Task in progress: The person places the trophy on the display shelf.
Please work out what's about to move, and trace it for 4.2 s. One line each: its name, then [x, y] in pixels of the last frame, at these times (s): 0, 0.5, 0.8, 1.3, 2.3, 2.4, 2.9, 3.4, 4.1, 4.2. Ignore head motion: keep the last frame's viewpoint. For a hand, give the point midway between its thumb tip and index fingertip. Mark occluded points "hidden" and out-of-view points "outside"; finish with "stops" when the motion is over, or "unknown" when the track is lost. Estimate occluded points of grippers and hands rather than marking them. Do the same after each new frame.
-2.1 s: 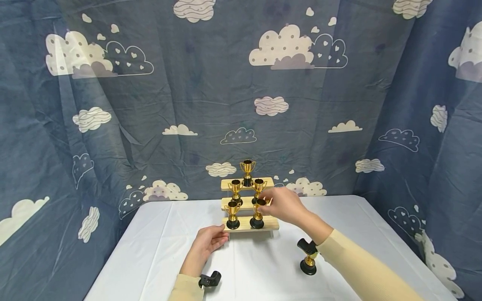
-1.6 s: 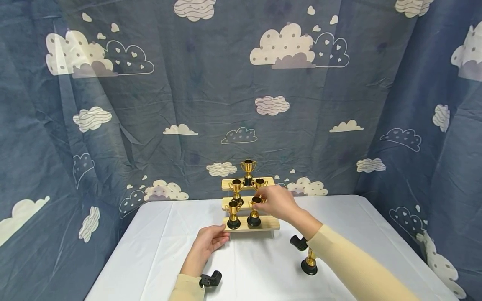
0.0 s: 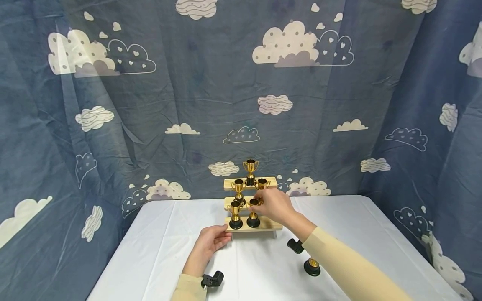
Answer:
right hand: [258, 204] [257, 205] [258, 206] [259, 203] [269, 204] [271, 206] [280, 214] [291, 218] [306, 227] [308, 228]

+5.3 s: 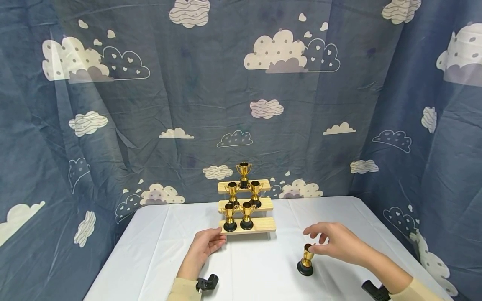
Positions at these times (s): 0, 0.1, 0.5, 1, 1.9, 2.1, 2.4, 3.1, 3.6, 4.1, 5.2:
small gold trophy with black base: [307, 261] [307, 261] [307, 261] [307, 261] [307, 261] [307, 261] [307, 261] [306, 262] [304, 260] [302, 257] [295, 241]
right hand: [312, 242] [312, 243] [312, 249] [311, 251] [310, 255] [311, 255] [310, 256] [309, 254] [308, 252] [306, 250] [299, 234]

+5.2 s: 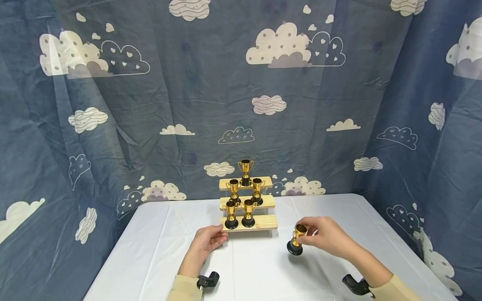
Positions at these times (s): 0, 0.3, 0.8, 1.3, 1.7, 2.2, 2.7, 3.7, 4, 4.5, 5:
small gold trophy with black base: [297, 240] [294, 236] [290, 228] [286, 224] [282, 219] [277, 213] [273, 211] [268, 212] stops
right hand: [301, 233] [298, 229] [294, 223] [290, 218] [286, 213] [282, 206] [277, 202] [271, 204] stops

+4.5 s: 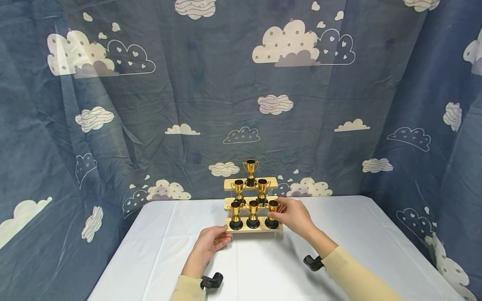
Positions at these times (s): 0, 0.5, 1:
right hand: [277, 207] [279, 205] [287, 202]

